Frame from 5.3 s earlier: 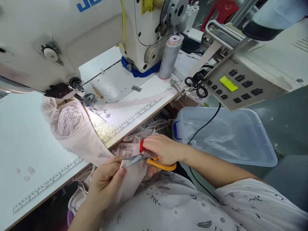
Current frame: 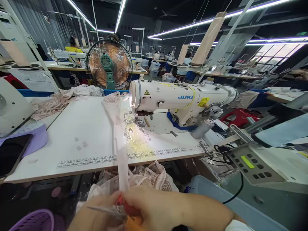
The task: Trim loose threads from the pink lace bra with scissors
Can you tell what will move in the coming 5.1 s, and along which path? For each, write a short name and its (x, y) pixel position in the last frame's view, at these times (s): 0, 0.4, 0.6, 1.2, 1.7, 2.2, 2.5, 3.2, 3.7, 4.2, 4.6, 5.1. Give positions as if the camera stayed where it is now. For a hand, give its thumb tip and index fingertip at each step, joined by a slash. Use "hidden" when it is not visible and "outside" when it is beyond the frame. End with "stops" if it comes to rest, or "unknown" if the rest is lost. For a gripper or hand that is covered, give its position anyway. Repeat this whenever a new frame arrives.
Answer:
scissors with orange and red handles: (123, 215) (153, 185) (144, 176) (144, 165) (140, 166) (147, 161) (163, 199) (157, 198) (157, 198) (158, 195) (160, 181) (202, 173)
pink lace bra: (140, 183) (138, 199) (138, 207) (162, 199) (166, 200) (160, 199) (149, 202) (147, 204) (148, 204) (151, 206) (152, 207) (157, 202)
right hand: outside/(140, 217) (155, 202)/(161, 194) (147, 188)/(155, 179) (152, 185)/(156, 175) (152, 183)/(153, 174) (148, 178)/(152, 170) (168, 227)/(176, 212) (158, 223)/(171, 213) (156, 221)/(169, 212) (156, 213)/(170, 209) (157, 200)/(171, 190) (191, 178)/(200, 183)

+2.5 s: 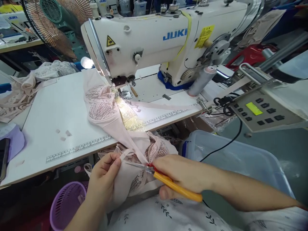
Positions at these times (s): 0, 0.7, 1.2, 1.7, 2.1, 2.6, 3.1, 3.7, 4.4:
scissors with orange and red handles: (152, 170) (147, 169) (147, 169) (147, 166) (143, 158) (190, 140) (166, 158) (143, 174) (135, 152)
pink lace bra: (137, 176) (135, 179) (136, 180) (137, 181) (137, 184) (142, 178) (136, 182) (128, 188) (127, 196)
left hand: (120, 158)/(119, 163) (124, 159)/(121, 164) (124, 158)/(121, 164) (124, 160)/(122, 164) (125, 167)/(121, 162) (118, 177)/(121, 171) (125, 184)/(132, 184) (95, 186)/(103, 174) (120, 167)/(112, 144)
right hand: (156, 195)/(166, 177) (148, 191)/(162, 178) (146, 189)/(160, 178) (146, 183)/(160, 176) (141, 178)/(155, 165) (177, 148)/(187, 152) (159, 158)/(161, 160) (148, 183)/(147, 177) (118, 173)/(128, 159)

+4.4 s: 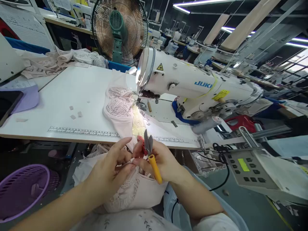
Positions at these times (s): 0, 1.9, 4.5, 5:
scissors with orange and red handles: (150, 155) (145, 167) (131, 136) (83, 197)
pink lace bra: (132, 189) (122, 187) (107, 174) (136, 161)
left hand: (129, 162)/(132, 139) (130, 164)/(123, 169) unknown
right hand: (131, 166)/(139, 158) (139, 178)/(155, 174) (123, 145)/(130, 141) (103, 206)/(101, 195)

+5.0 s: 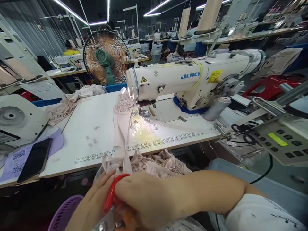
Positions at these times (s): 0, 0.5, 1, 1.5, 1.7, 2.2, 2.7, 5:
scissors with orange and red handles: (113, 215) (145, 161) (128, 157) (128, 158) (128, 156) (127, 159) (155, 155) (158, 180)
pink lace bra: (152, 170) (148, 197) (156, 193) (160, 191) (161, 191) (161, 191) (152, 196) (151, 206)
left hand: (106, 202)/(112, 178) (97, 210)/(89, 220) (127, 174)/(126, 171) (133, 173)/(130, 173) (135, 169)/(131, 172) (137, 168)/(134, 167) (127, 165)/(124, 169) (142, 189)/(146, 193)
right hand: (132, 221)/(127, 210) (149, 168)/(154, 164) (138, 162)/(142, 157) (140, 162)/(144, 157) (139, 161)/(143, 157) (139, 163)/(142, 158) (145, 169)/(151, 158) (160, 186)/(172, 183)

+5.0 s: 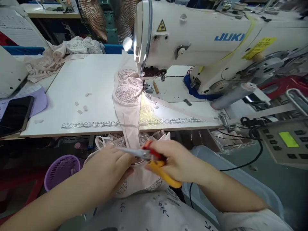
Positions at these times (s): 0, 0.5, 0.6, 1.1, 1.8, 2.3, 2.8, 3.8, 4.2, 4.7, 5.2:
scissors with orange and red handles: (149, 157) (148, 160) (149, 161) (174, 132) (164, 132) (160, 121) (156, 136) (159, 133) (160, 137) (160, 137) (158, 139)
pink lace bra: (137, 180) (129, 174) (128, 173) (142, 175) (142, 166) (141, 163) (137, 162) (139, 164) (141, 165) (142, 164) (145, 165)
left hand: (131, 163)/(134, 167) (86, 154)/(103, 150) (91, 152)/(101, 146) (136, 139)/(142, 111) (144, 135)/(145, 148) (148, 133)/(137, 143) (145, 131)/(138, 138) (139, 132)/(130, 143) (135, 134)/(133, 142) (134, 134)/(133, 141) (137, 137)/(133, 144)
right hand: (151, 163)/(165, 162) (155, 169)/(160, 164) (156, 170)/(163, 166) (156, 145)/(159, 140) (147, 139)/(155, 132) (142, 129)/(150, 125) (161, 151)/(162, 147) (154, 143)/(167, 143) (158, 153)/(172, 142) (161, 146)/(171, 142) (162, 146)/(170, 142)

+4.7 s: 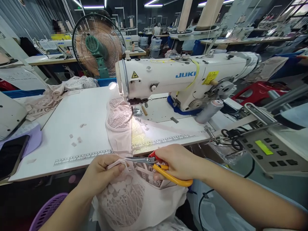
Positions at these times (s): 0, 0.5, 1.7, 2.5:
scissors with orange and red handles: (153, 162) (150, 166) (150, 168) (152, 163)
pink lace bra: (135, 199) (139, 200) (141, 200) (141, 200)
left hand: (125, 165)/(125, 172) (128, 168)/(126, 176) stops

